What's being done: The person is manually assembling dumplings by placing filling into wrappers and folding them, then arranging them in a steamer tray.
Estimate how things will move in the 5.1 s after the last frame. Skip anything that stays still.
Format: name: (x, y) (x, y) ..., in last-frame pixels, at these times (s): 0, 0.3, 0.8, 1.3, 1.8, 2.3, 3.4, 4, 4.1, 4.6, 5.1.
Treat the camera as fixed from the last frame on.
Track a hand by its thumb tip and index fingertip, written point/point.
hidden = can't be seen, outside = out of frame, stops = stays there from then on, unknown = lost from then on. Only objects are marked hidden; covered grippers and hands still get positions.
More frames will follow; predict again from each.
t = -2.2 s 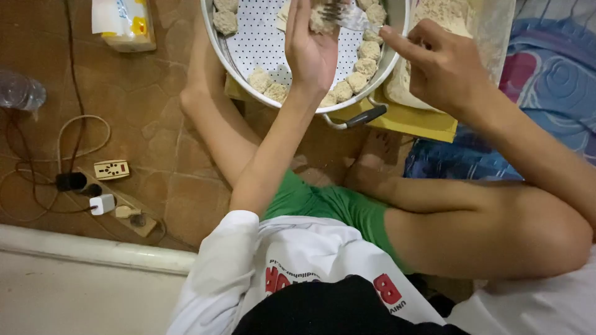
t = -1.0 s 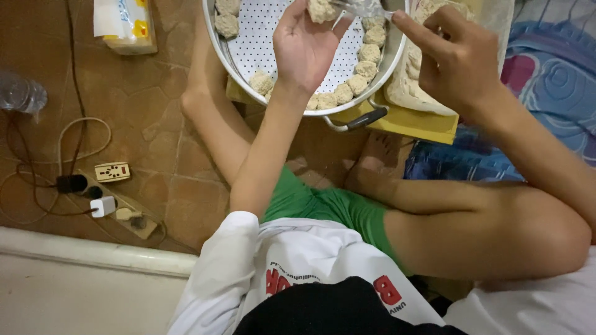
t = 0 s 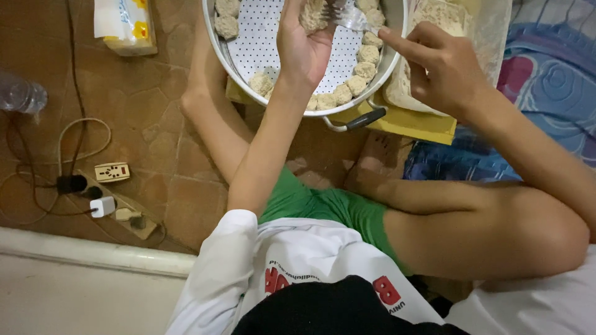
metal fork: (363, 23) (363, 24) (375, 11) (372, 24) (364, 31) (358, 36) (454, 51) (447, 48) (446, 47) (443, 48) (474, 29)
dumpling: (315, 15) (312, 13) (325, 15) (320, 16) (320, 15) (320, 15) (319, 45) (316, 49) stops
left hand: outside outside outside outside outside outside (328, 33)/(335, 20) (326, 36)/(330, 25) (327, 36)/(330, 25) (325, 35)/(329, 23) (316, 28)/(330, 23)
right hand: (417, 52)/(381, 37) (422, 51)/(386, 35) (432, 36)/(397, 20) (427, 49)/(389, 36) (419, 53)/(382, 42) (415, 54)/(380, 44) (494, 55)/(492, 69) (477, 56)/(481, 69) (475, 56)/(474, 67) (464, 51)/(461, 50) (483, 29)/(483, 49)

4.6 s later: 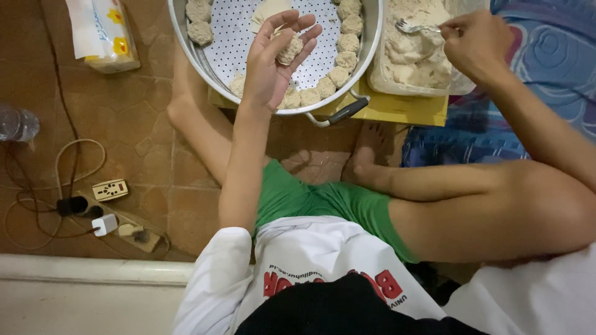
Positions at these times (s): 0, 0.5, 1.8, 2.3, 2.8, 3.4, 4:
metal fork: (424, 28) (453, 4) (337, 37) (344, 49) (349, 52) (353, 48) (347, 55)
dumpling: (288, 47) (286, 47) (294, 48) (294, 64) (294, 71) (297, 74) (299, 74)
left hand: (293, 31)/(296, 18) (282, 24)/(296, 18) (294, 38)/(312, 16) (280, 4)/(308, 64) (286, 13)/(309, 81) (293, 17)/(313, 88) (289, 19)/(325, 57)
right hand: (446, 28)/(443, 27) (462, 3)/(464, 24) (392, 35)/(360, 39) (400, 28)/(360, 52) (409, 35)/(365, 53) (419, 33)/(372, 44) (403, 39)/(362, 52)

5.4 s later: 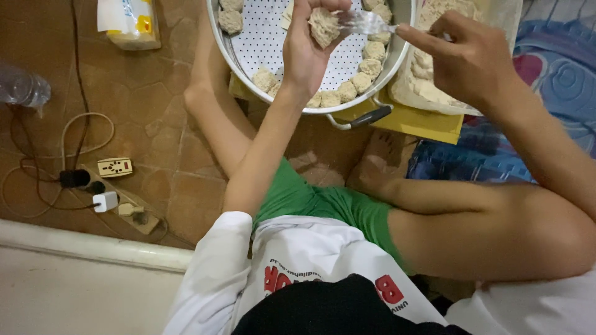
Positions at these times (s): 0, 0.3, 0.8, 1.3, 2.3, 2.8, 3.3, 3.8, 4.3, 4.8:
metal fork: (378, 26) (369, 30) (365, 31) (359, 37) (368, 26) (365, 18) (365, 25) (372, 19) stops
dumpling: (323, 26) (321, 23) (316, 21) (315, 20) (315, 12) (319, 14) (316, 11) (325, 8) (322, 9) (320, 9)
left hand: (305, 2)/(336, 2) outside (312, 3)/outside (308, 1)/outside outside outside outside outside outside outside
right hand: (440, 37)/(401, 36) (423, 49)/(386, 42) (416, 47)/(385, 44) (419, 51)/(379, 47) (428, 46)/(391, 39) (419, 51)/(385, 34) (422, 46)/(388, 39) (436, 39)/(391, 31) (428, 45)/(386, 34) (430, 46)/(391, 30)

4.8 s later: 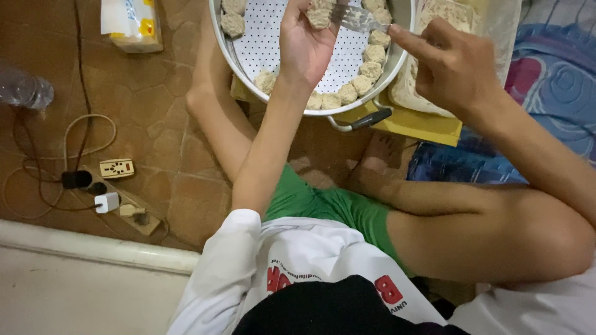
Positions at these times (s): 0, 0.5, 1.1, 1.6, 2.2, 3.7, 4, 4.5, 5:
metal fork: (371, 23) (369, 22) (371, 28) (383, 13) (373, 22) (373, 43) (378, 38) (374, 45) (381, 41)
dumpling: (320, 13) (319, 13) (320, 13) (322, 13) (319, 16) (322, 47) (325, 48) (325, 49) (323, 42)
left hand: outside outside outside outside outside outside/(335, 49) outside/(335, 46) outside/(334, 51) outside/(339, 36)
right hand: (429, 49)/(391, 34) (431, 41)/(387, 35) (437, 41)/(388, 36) (441, 33)/(403, 22) (430, 42)/(391, 34) (439, 46)/(393, 46) (441, 43)/(399, 41) (438, 55)/(392, 49) (441, 46)/(401, 46)

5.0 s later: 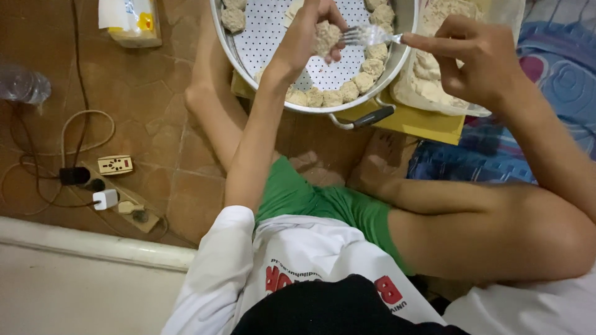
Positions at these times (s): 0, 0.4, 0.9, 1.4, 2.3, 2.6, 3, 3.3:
metal fork: (384, 37) (374, 32) (382, 20) (379, 26) (374, 27) (369, 30) (375, 23) (376, 23)
dumpling: (326, 38) (326, 20) (328, 11) (324, 15) (324, 11) (326, 12) (326, 17) (323, 27)
left hand: outside/(342, 32) outside outside outside outside outside outside (321, 2)/(342, 5)
right hand: (445, 44)/(404, 43) (434, 51)/(392, 39) (448, 32)/(403, 30) (440, 46)/(399, 34) (438, 46)/(395, 37) (434, 51)/(392, 40) (434, 38)/(397, 34) (440, 37)/(396, 34)

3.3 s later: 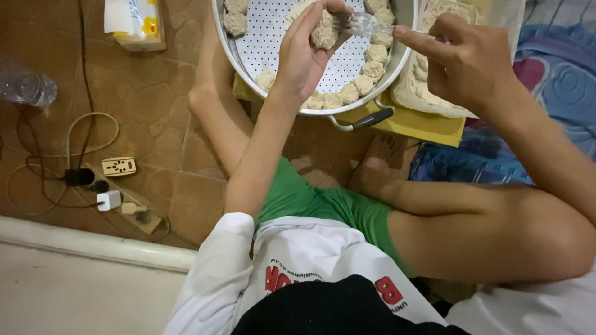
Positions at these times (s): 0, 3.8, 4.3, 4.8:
metal fork: (376, 27) hidden (470, 56) (455, 65)
dumpling: (324, 32) hidden hidden (254, 70)
square dumpling wrapper: hidden hidden (306, 11) (318, 42)
right hand: (440, 41)/(396, 37) (471, 27)/(442, 14) (488, 62)/(490, 56) (485, 67)/(487, 76)

